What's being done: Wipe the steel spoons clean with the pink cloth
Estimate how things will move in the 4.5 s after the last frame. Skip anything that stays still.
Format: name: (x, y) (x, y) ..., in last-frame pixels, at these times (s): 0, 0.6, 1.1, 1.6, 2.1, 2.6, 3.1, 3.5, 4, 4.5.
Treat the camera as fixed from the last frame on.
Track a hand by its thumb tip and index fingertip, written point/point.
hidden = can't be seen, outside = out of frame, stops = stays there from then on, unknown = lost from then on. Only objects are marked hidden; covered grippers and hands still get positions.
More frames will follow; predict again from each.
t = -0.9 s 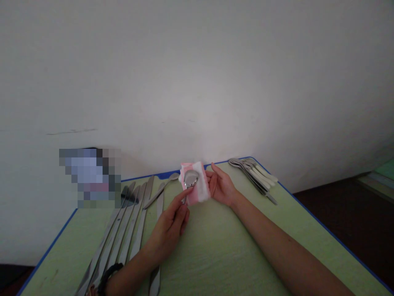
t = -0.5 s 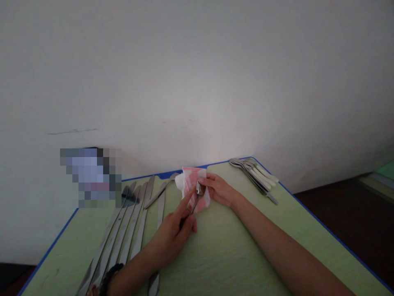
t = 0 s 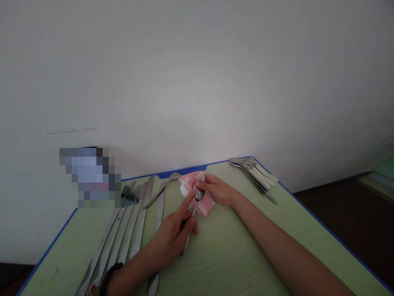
steel spoon: (195, 209) (187, 194) (189, 199) (188, 203) stops
left hand: (194, 218)/(195, 189) (186, 202)/(185, 184) (189, 209)/(186, 185) (190, 209)/(182, 183) (190, 210)/(182, 184) (190, 208)/(183, 184) (191, 209)/(182, 183) stops
right hand: (196, 184)/(194, 185) (202, 171)/(197, 177) (199, 181)/(192, 177) (197, 184)/(189, 177) (198, 185)/(190, 178) (199, 182)/(191, 176) (197, 186)/(189, 178) (196, 186)/(189, 179) (197, 190)/(188, 178) (196, 190)/(187, 178)

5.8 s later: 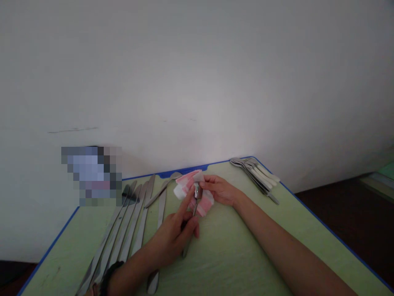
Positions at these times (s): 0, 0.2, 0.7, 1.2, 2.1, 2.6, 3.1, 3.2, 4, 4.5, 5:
steel spoon: (195, 208) (196, 211) (195, 201) (196, 195) (195, 207) (196, 208) (198, 199) stops
pink and white cloth: (195, 192) (198, 193) (200, 184) (200, 178) (191, 185) (192, 185) (196, 179) (195, 180) (203, 188) (200, 186) (200, 186)
left hand: (196, 218)/(190, 186) (198, 220)/(189, 186) (195, 216)/(185, 185) (196, 218)/(200, 195) (200, 232)/(208, 215) (201, 230)/(209, 221) (202, 237)/(212, 217) (202, 235)/(212, 217) (203, 235)/(214, 221) stops
right hand: (201, 185)/(194, 184) (200, 186)/(193, 184) (201, 175)/(198, 173) (203, 169)/(201, 167) (194, 178)/(190, 176) (192, 179)/(190, 177) (198, 178)/(198, 171) (198, 177)/(197, 172) (201, 177)/(199, 178) stops

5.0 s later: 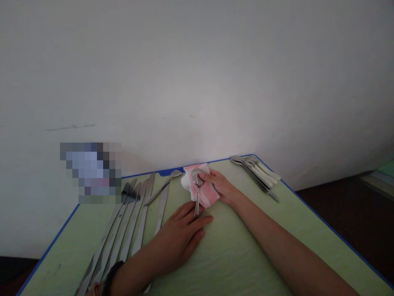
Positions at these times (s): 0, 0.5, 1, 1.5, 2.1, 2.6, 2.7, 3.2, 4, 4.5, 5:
steel spoon: (198, 198) (198, 198) (197, 198) (199, 197) (195, 198) (197, 190) (197, 190) (200, 197) (199, 198) (198, 197) (198, 194)
pink and white cloth: (200, 184) (200, 184) (200, 184) (201, 183) (196, 191) (199, 181) (201, 180) (199, 183) (198, 182) (198, 182) (197, 174)
left hand: (203, 233)/(214, 219) (203, 233)/(214, 219) (204, 233)/(214, 218) (203, 233)/(213, 218) (203, 233)/(213, 217) (198, 227)/(211, 210) (197, 227)/(210, 208) (194, 210)/(202, 198) (196, 218)/(204, 217) (195, 217)/(204, 214) (193, 212)/(201, 211)
right hand: (200, 175)/(197, 174) (199, 174)/(197, 174) (199, 175)/(196, 174) (205, 162)/(199, 170) (198, 191)/(192, 181) (202, 173)/(198, 170) (203, 170)/(200, 167) (201, 175)/(199, 173) (199, 174)/(200, 174) (204, 172)/(201, 170) (205, 169)/(203, 163)

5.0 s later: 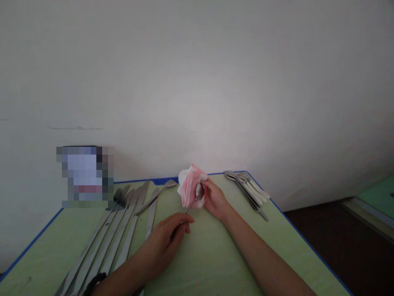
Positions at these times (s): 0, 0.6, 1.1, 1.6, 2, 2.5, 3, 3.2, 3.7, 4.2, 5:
steel spoon: (191, 206) (189, 214) (185, 203) (183, 200) (186, 202) (188, 212) (188, 214) stops
pink and white cloth: (192, 186) (188, 193) (189, 189) (189, 188) (190, 189) (189, 193) stops
left hand: (185, 224)/(193, 224) (187, 231)/(196, 228) (180, 215)/(189, 211) (179, 216)/(189, 207) (185, 224)/(193, 212) (186, 226)/(194, 219) (185, 223)/(188, 198) (185, 223)/(189, 199) (185, 226)/(190, 200) (185, 226)/(192, 205) (186, 228)/(194, 206)
right hand: (200, 181)/(199, 176) (194, 184)/(192, 187) (202, 180)/(199, 182) (194, 187)/(190, 184) (195, 185)/(191, 183) (194, 187)/(191, 187) (191, 188)/(190, 190) stops

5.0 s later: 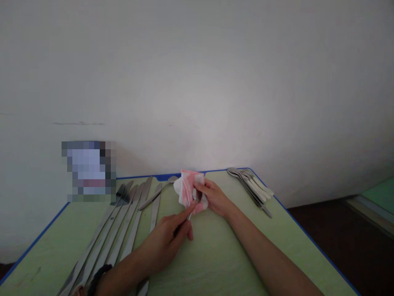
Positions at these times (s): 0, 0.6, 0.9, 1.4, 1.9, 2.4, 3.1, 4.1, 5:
steel spoon: (192, 210) (192, 210) (192, 211) (193, 211) (192, 212) (193, 212) (193, 212) (187, 202) (189, 213)
pink and white cloth: (191, 191) (191, 190) (191, 191) (191, 191) (190, 191) (191, 191) (191, 192) (197, 187) (198, 198)
left hand: (190, 223)/(198, 201) (191, 224)/(199, 201) (190, 224)/(195, 197) (190, 225)/(197, 199) (190, 225)/(197, 199) (191, 228)/(197, 199) (191, 229)/(197, 200) (185, 209)/(187, 194) (192, 221)/(192, 232)
right hand: (194, 183)/(193, 187) (194, 183)/(193, 186) (194, 184)/(193, 187) (193, 184)/(193, 188) (194, 184)/(193, 187) (193, 184)/(195, 189) (193, 184)/(194, 187) (206, 176)/(201, 177) (196, 188)/(190, 188)

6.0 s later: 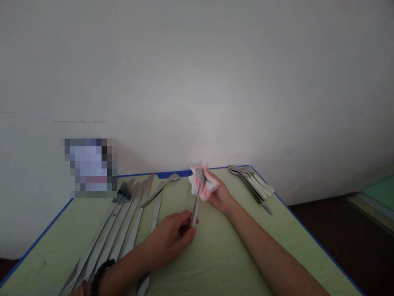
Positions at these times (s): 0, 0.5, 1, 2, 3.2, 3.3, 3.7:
steel spoon: (197, 198) (196, 196) (197, 198) (191, 199) (185, 202) (185, 203) (186, 206)
pink and white cloth: (203, 181) (202, 178) (199, 181) (194, 183) (192, 188) (192, 188) (194, 192)
left hand: (194, 228)/(193, 235) (192, 220)/(199, 214) (190, 226)/(196, 201) (187, 212)/(193, 208) (189, 218)/(196, 210) (189, 218)/(197, 213) (190, 223)/(198, 226)
right hand: (206, 167)/(197, 168) (210, 165)/(201, 167) (204, 169)/(198, 173) (202, 172)/(197, 174) (195, 181)/(190, 178) (194, 183)/(191, 180) (192, 185)/(192, 182)

